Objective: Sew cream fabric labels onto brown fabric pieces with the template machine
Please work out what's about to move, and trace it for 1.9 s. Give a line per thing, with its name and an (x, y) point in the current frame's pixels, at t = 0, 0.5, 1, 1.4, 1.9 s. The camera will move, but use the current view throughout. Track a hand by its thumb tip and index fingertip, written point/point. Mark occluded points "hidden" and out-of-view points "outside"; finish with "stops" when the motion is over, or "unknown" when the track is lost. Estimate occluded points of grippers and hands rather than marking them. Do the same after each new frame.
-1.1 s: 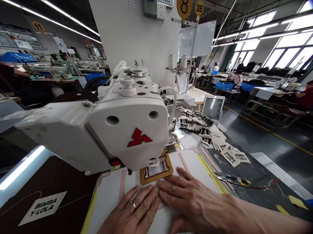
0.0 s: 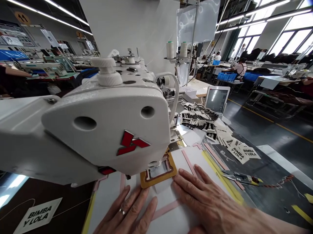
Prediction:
left hand: outside/(155, 202) outside/(160, 197) outside/(157, 202) outside/(159, 197) outside/(159, 194)

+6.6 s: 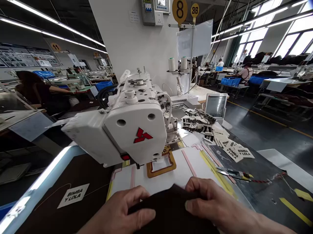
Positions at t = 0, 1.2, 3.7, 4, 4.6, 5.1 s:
brown fabric piece: (171, 213) (172, 194) (162, 179) stops
white sewing template with pink and yellow tape: (162, 183) (162, 183) (168, 191) (163, 195) stops
right hand: (184, 211)/(187, 206) (184, 153)/(184, 154) (192, 196)/(186, 180) (192, 197)/(188, 183) (192, 197)/(187, 184) (194, 193)/(187, 183)

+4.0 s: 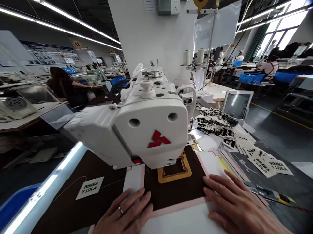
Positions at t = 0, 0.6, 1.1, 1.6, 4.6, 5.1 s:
right hand: (210, 212)/(205, 193) (211, 211)/(204, 194) (213, 208)/(204, 193) (216, 208)/(205, 193) (267, 164)/(267, 166) (277, 162)/(279, 172)

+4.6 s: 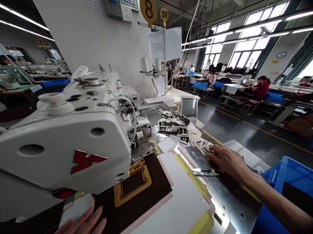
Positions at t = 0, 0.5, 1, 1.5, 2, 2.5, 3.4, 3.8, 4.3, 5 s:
brown fabric piece: hidden hidden (107, 204) (107, 204) (107, 204) (107, 204) (139, 206) (134, 209) (129, 211) (134, 206)
cream BIMBA Y LOLA label: hidden (208, 148) (143, 215) (129, 216) (128, 210) (131, 223) (134, 189) (133, 188) (131, 186) (132, 185)
white sewing template with pink and yellow tape: (144, 216) (144, 216) (144, 216) (144, 216) (144, 216) (144, 216) (144, 216) (140, 226) (137, 231) (138, 228)
right hand: (208, 153)/(209, 154) (211, 150)/(214, 157) (147, 215)/(159, 218) (133, 208)/(141, 211) (126, 213)/(137, 215) (138, 194)/(139, 197) (139, 180)/(143, 179) (135, 217)/(136, 198) outside/(130, 195) (142, 217)/(140, 191)

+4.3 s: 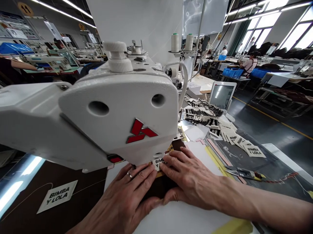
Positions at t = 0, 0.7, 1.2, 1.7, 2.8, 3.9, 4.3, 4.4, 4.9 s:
left hand: (156, 199)/(157, 170) (154, 191)/(157, 168) (152, 189)/(156, 168) (141, 193)/(147, 169) (156, 195)/(160, 169) (139, 196)/(145, 172) stops
right hand: (159, 207)/(160, 170) (173, 193)/(168, 169) (169, 200)/(163, 172) (165, 204)/(157, 171) (168, 198)/(160, 169) (169, 195)/(159, 168) (169, 194)/(160, 168) stops

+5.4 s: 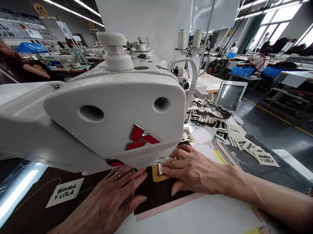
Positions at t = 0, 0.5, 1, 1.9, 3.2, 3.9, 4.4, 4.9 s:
brown fabric piece: (159, 188) (159, 189) (158, 175) (157, 183) (147, 194) (145, 193) (148, 194) (150, 190)
cream BIMBA Y LOLA label: (162, 168) (163, 168) (159, 168) (153, 169) (153, 169) (150, 171) stops
white sewing template with pink and yellow tape: (165, 205) (165, 206) (165, 188) (160, 200) (147, 217) (147, 214) (148, 216) (150, 213)
left hand: (141, 198)/(148, 174) (141, 196)/(149, 175) (139, 181)/(148, 164) (130, 194)/(138, 173) (112, 212)/(123, 186) (114, 209)/(124, 187) (133, 193)/(144, 175) (140, 195)/(149, 173)
right hand: (170, 199)/(160, 170) (171, 196)/(161, 171) (168, 177)/(161, 162) (181, 186)/(171, 165) (174, 205)/(164, 182) (170, 216)/(160, 185) (162, 226)/(155, 186) (161, 227)/(154, 187)

